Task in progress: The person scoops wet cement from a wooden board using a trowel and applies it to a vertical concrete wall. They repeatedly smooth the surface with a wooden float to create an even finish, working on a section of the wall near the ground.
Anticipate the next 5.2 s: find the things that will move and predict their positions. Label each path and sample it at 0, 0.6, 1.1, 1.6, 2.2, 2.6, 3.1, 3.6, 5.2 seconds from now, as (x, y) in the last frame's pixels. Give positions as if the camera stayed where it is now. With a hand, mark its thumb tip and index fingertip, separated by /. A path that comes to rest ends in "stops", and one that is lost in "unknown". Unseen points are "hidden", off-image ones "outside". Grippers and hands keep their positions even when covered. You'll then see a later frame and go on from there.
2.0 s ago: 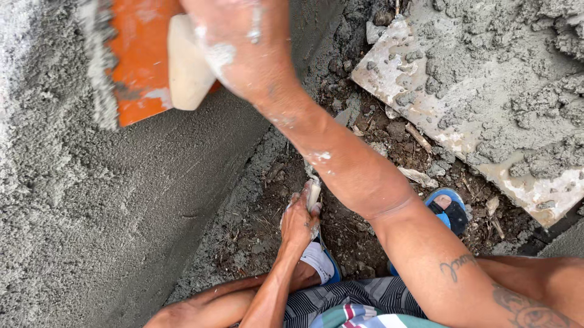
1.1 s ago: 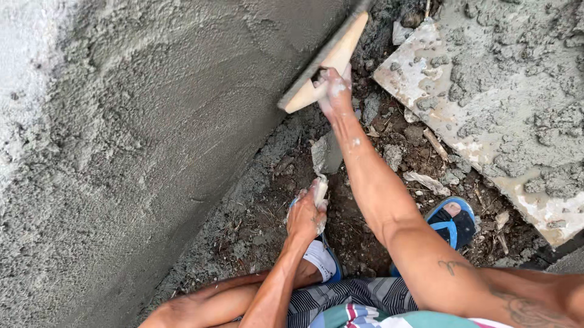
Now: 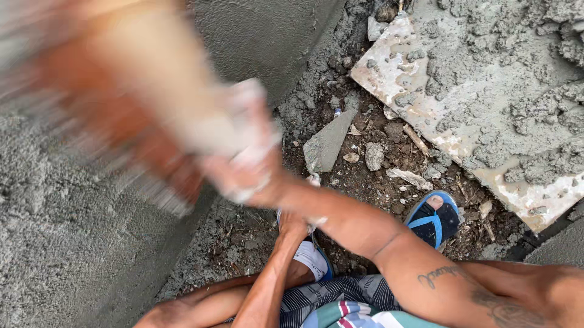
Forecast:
orange float with wooden handle: (119, 82) (288, 50) (173, 111) outside outside (535, 126) (373, 74) (309, 53) (277, 46)
pointed steel trowel: (321, 153) (319, 162) (336, 148) (468, 175) (556, 111) (564, 93) (291, 92) (278, 168) (305, 165)
left hand: (312, 215)/(310, 197) (314, 214)/(311, 183) (317, 206)/(316, 187) (419, 176)/(415, 165) (505, 121)/(502, 98) (445, 137)/(486, 107) (284, 169)/(276, 138) (281, 220)/(268, 200) (298, 216)/(293, 191)
right hand: (220, 142)/(243, 90) (301, 38)/(311, 21) (163, 121)/(159, 83) outside outside (507, 124)/(493, 102) (378, 77)/(365, 64) (320, 45)/(328, 32) (286, 43)/(305, 15)

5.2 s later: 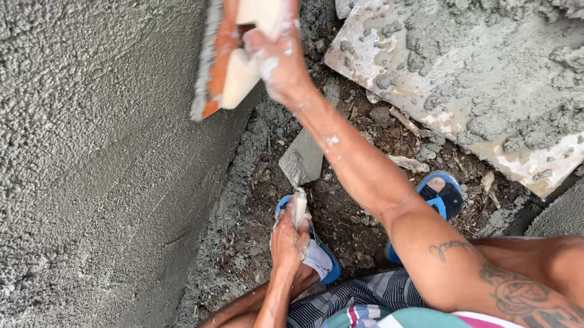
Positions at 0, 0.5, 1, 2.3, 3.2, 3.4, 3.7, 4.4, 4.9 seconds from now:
orange float with wooden handle: (235, 41) (495, 99) outside outside outside outside (175, 4) outside (258, 7)
pointed steel trowel: (301, 164) (399, 162) outside (443, 68) (247, 195) (258, 199) (261, 202) (249, 200) (253, 200)
left hand: (304, 222)/(293, 194) (356, 208)/(354, 184) (559, 171)/(546, 158) (366, 182)/(363, 140) (228, 274)/(219, 248) (233, 275)/(227, 241) (233, 278)/(228, 243) (224, 271)/(220, 236) (226, 271)/(220, 237)

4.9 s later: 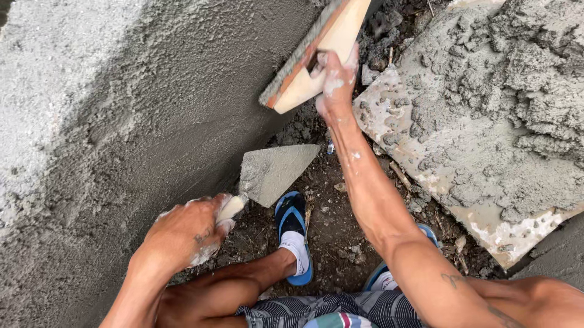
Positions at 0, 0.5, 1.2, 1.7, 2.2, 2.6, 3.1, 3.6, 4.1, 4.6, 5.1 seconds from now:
orange float with wooden handle: (318, 50) (180, 46) (317, 77) (274, 64) (131, 162) (499, 114) outside (513, 161) (524, 161) (490, 113) (343, 11)
pointed steel trowel: (267, 176) (270, 179) (263, 180) (260, 185) (299, 156) (377, 119) (490, 115) (512, 122) (529, 130) (350, 103) (329, 140)
left hand: (225, 229)/(225, 202) (233, 228)/(233, 206) (214, 234)/(218, 208) (219, 234)/(216, 214) (236, 212)/(242, 185) (335, 148)/(336, 129) (473, 137)/(470, 119) (456, 154)/(462, 134) (438, 175)/(484, 153) (318, 167)/(332, 134) (311, 200)/(318, 164)
right hand: (326, 55)/(338, 39) (223, 32)/outside (315, 93)/(322, 81) (282, 71)/(302, 54) (253, 81)/(285, 23) (513, 128)/(559, 115) outside (499, 170)/(492, 155) (504, 154)/(488, 127) (492, 119)/(463, 86) outside

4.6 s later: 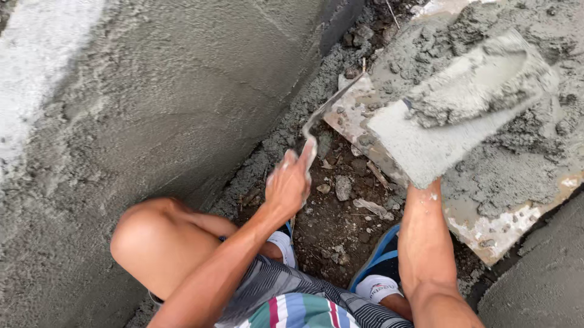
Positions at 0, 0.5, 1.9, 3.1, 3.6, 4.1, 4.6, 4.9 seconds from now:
orange float with wooden handle: (464, 108) (301, 27) (166, 16) (194, 27) (273, 61) (287, 62) (151, 26) (165, 80)
pointed steel trowel: (321, 111) (308, 149) (309, 150) (321, 148) (299, 168) (303, 162) (315, 160) (329, 157)
left hand: (297, 176)/(308, 143) (294, 209)/(299, 173) (297, 208)/(296, 178) (299, 217)/(297, 189) (290, 221)/(292, 191) (299, 211)/(295, 179) (297, 223)/(299, 201) (299, 218)/(303, 198)
right hand: (466, 113)/(433, 84) (311, 14)/outside outside (215, 22)/outside (281, 83)/(300, 49) (295, 66)/(312, 36) (181, 78)/(198, 38) (212, 135)/(219, 94)

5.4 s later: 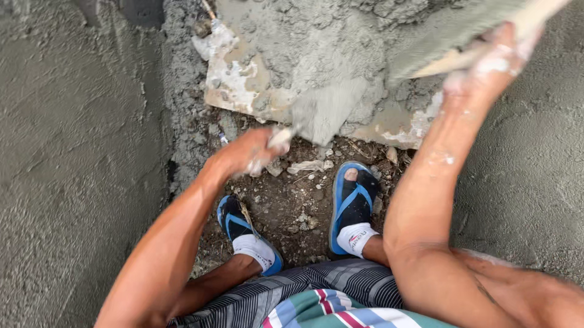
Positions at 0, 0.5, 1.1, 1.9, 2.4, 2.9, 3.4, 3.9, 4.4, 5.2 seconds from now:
orange float with wooden handle: (474, 32) (441, 52) (359, 46) (194, 64) (172, 70) (138, 73) (91, 84) (6, 119) (182, 72) outside
pointed steel trowel: (319, 114) (360, 20) (282, 47) (198, 185) (199, 176) (206, 170) (210, 169) (210, 182) (208, 173) (214, 141)
left hand: (281, 153)/(279, 145) (330, 58)/(321, 41) (261, 133)/(260, 102) (230, 236)/(206, 225) (233, 230)/(209, 216) (236, 229)/(216, 215) (237, 228)/(218, 212) (237, 227)/(220, 208) (236, 225)/(218, 209) (241, 220)/(225, 200)
right hand: (495, 29)/(536, 5) (456, 58)/(463, 51) (346, 56)/(333, 43) (194, 50)/(194, 48) (175, 50)/(177, 49) (142, 43)/(152, 50) (98, 48)/(103, 51) (57, 122)/(35, 64) (184, 74)/(183, 58) outside

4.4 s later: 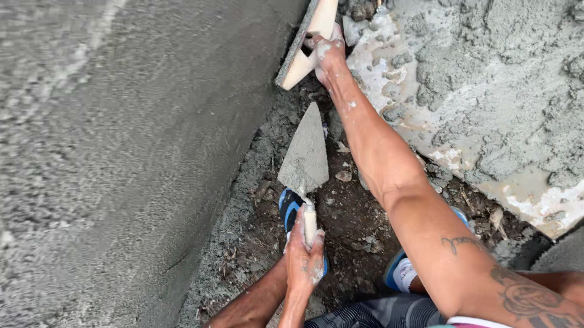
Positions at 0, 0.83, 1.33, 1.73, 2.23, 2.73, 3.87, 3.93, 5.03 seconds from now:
orange float with wooden handle: (308, 36) (154, 69) outside outside outside outside outside outside outside
pointed steel trowel: (305, 164) (340, 138) (480, 187) outside outside outside (306, 136) (307, 133) (336, 103)
left hand: (319, 234)/(301, 207) (334, 235)/(321, 205) (415, 209)/(415, 191) (562, 120)/(560, 101) outside (574, 77)/outside (289, 214)/(280, 179) (289, 214)/(280, 179) (311, 193)/(296, 151)
right hand: (310, 39)/(317, 20) (181, 54)/(209, 9) (532, 50)/outside unknown

